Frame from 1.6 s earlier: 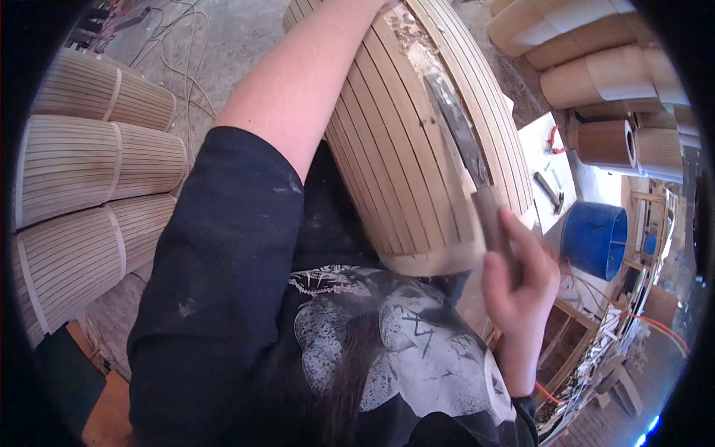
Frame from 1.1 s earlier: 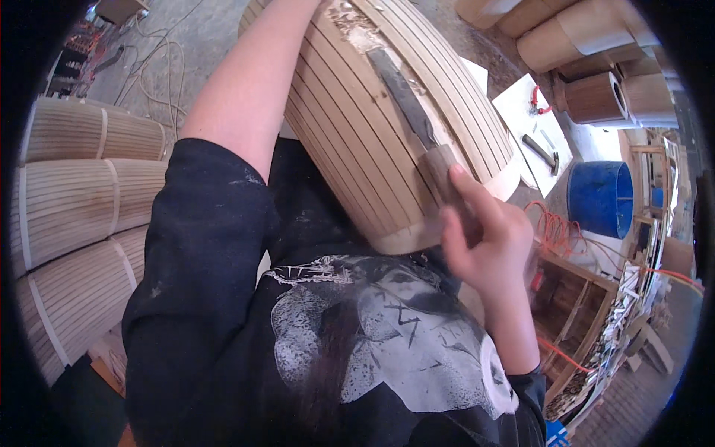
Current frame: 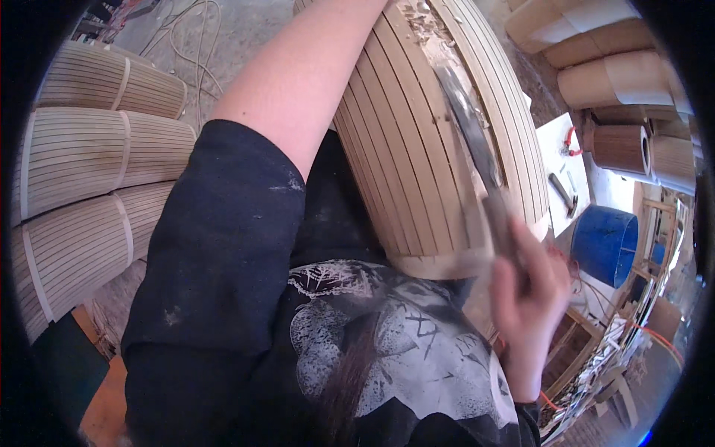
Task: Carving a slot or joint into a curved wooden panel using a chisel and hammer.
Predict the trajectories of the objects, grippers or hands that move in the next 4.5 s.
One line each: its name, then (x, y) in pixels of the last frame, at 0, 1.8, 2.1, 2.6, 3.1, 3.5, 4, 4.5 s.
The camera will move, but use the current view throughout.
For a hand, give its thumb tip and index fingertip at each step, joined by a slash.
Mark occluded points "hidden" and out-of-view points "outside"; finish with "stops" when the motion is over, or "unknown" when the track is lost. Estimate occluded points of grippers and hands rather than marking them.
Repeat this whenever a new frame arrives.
wood-handled chisel: (492, 184) (491, 184) (486, 181) (493, 191) (491, 187) (494, 185) (500, 248) (503, 248)
right hand: (501, 261)/(514, 213) (498, 255)/(515, 209) (498, 258)/(514, 209) (497, 272)/(514, 226) (497, 271)/(518, 217) (505, 270)/(518, 216) (502, 324)/(519, 285) (505, 314)/(524, 277)

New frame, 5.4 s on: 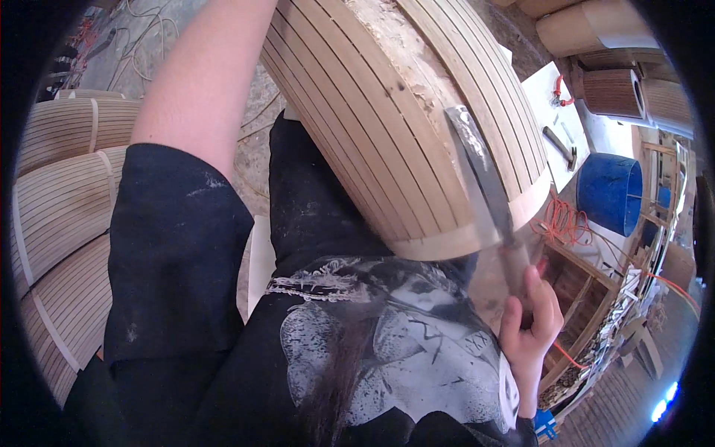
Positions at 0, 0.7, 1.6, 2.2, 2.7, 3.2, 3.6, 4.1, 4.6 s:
slatted wooden cylinder: (411, 117) (410, 113) (407, 102) (403, 106) (395, 98) (415, 112) (408, 115) (400, 113) (409, 110)
wood-handled chisel: (504, 229) (510, 232) (499, 166) (484, 179) (480, 178) (584, 106) (560, 100) (555, 97) (554, 96)
left hand: outside outside outside outside outside (441, 72)/(400, 41) (414, 56)/(379, 51) (395, 56)/(361, 62) outside
right hand: (513, 296)/(528, 264) (516, 290)/(533, 264) (511, 242)/(532, 209) (492, 246)/(511, 206) (496, 256)/(517, 221) (598, 152)/(584, 115) (581, 144)/(568, 109) (580, 149)/(563, 112) (580, 156)/(563, 115)

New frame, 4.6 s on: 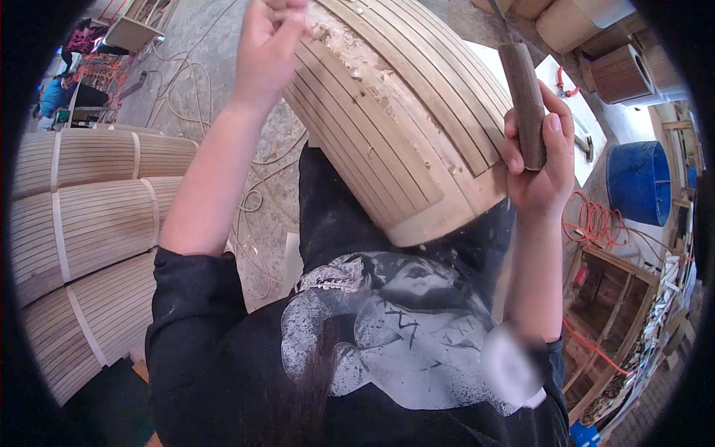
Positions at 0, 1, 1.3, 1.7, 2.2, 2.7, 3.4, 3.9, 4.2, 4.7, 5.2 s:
slatted wooden cylinder: (391, 112) (409, 107) (414, 108) (416, 109) (409, 113) (413, 118) (414, 125) (411, 108) (385, 90) (402, 73) (426, 96)
wood-handled chisel: (516, 67) (471, 169) (471, 166) (475, 158) (424, 109) (490, 171) (448, 123) (494, 172) (440, 99) outside (533, 46)
left hand: (306, 6)/(322, 9) outside outside outside outside outside outside outside (258, 9)/(266, 20) (344, 147)/(367, 141) outside
right hand: (557, 116)/(534, 84) (500, 249)/(510, 206) (495, 241)/(505, 201) (498, 226)/(509, 192) (460, 181)/(461, 141) (515, 243)/(521, 196) (484, 198)/(483, 146) (515, 269)/(517, 230) (464, 177)/(474, 151) (529, 19)/(534, 10) (563, 104)/(553, 82)

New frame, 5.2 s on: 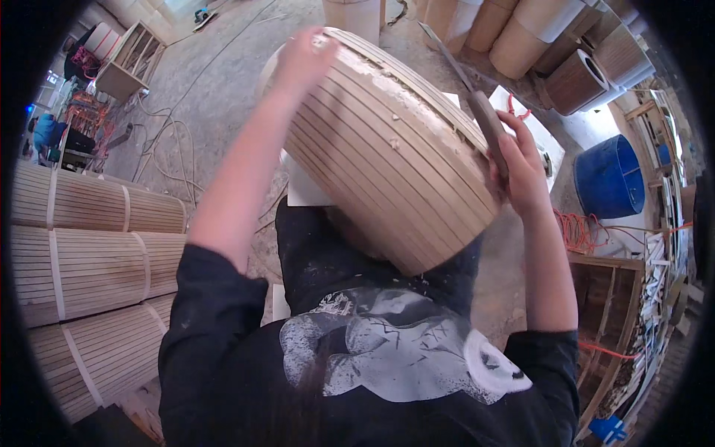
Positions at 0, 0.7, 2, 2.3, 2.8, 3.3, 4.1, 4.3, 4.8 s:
slatted wooden cylinder: (385, 151) (387, 158) (380, 169) (384, 169) (389, 170) (390, 167) (392, 168) (378, 174) (386, 172)
wood-handled chisel: (471, 92) (440, 174) (392, 131) (415, 150) (416, 151) (412, 156) (424, 172) (372, 136) (413, 158)
left hand: (344, 49)/(331, 38) (328, 42)/(304, 37) (300, 47)/(297, 49) (300, 43)/(297, 46) (297, 41)/(298, 48) (301, 45)/(297, 48) (292, 44)/(289, 45) (288, 46)/(285, 52) (292, 59)/(290, 52)
right hand: (501, 136)/(492, 119) (478, 224)/(472, 185) (439, 172)/(429, 142) (461, 201)/(452, 162) (452, 199)/(444, 166) (452, 203)/(445, 167) (452, 208)/(444, 173) (422, 183)/(408, 148) (451, 204)/(439, 164)

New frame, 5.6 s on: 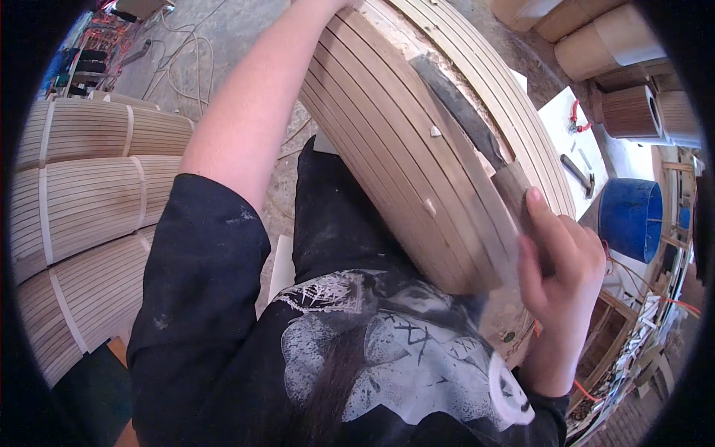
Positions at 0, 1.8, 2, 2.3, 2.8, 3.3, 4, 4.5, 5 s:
slatted wooden cylinder: (436, 140) (440, 128) (437, 118) (427, 118) (397, 132) (410, 112) (408, 138) (430, 136) (449, 159)
wood-handled chisel: (497, 163) (445, 106) (479, 156) (467, 150) (556, 195) (564, 105) (619, 217) (625, 217) (631, 210)
left hand: outside outside outside outside (252, 35)/(249, 27) (260, 42)/(275, 49) (236, 138)/(249, 127) (206, 113)/(220, 103) (294, 129)/(258, 86)
right hand: (522, 230)/(525, 183) (487, 204)/(489, 161) (505, 237)/(510, 192) (497, 227)/(509, 185) (545, 278)/(550, 236) (573, 173)/(581, 160) (588, 253)/(598, 225) (606, 229)/(603, 211) (613, 222)/(609, 208)

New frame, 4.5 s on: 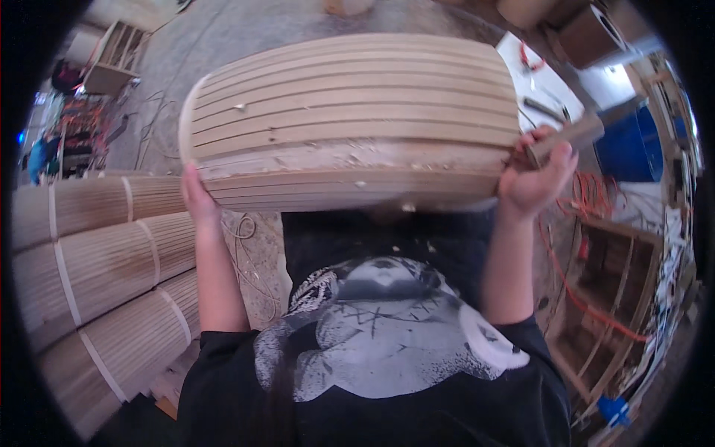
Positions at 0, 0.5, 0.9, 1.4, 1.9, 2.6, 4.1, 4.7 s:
slatted wooden cylinder: (352, 125) (364, 137) (391, 124) (378, 106) (385, 104) (380, 117) (369, 130) (278, 121)
wood-handled chisel: (592, 129) (595, 118) (559, 118) (549, 112) (499, 110) (502, 116) (502, 116) (470, 158)
left hand: (184, 168)/(194, 157) (248, 159)/(211, 135) (295, 94)/(284, 55) (308, 34)/(312, 24) (296, 45)/(304, 30) (295, 44)/(291, 35) (292, 22)/(283, 24) (210, 39)/(208, 35)
right hand: (568, 144)/(562, 130) (572, 134)/(566, 124) (565, 131)/(548, 121) (531, 116)/(537, 120) (488, 122)/(497, 111) (550, 138)/(546, 107) (474, 180)/(478, 179) (458, 178)/(459, 178)

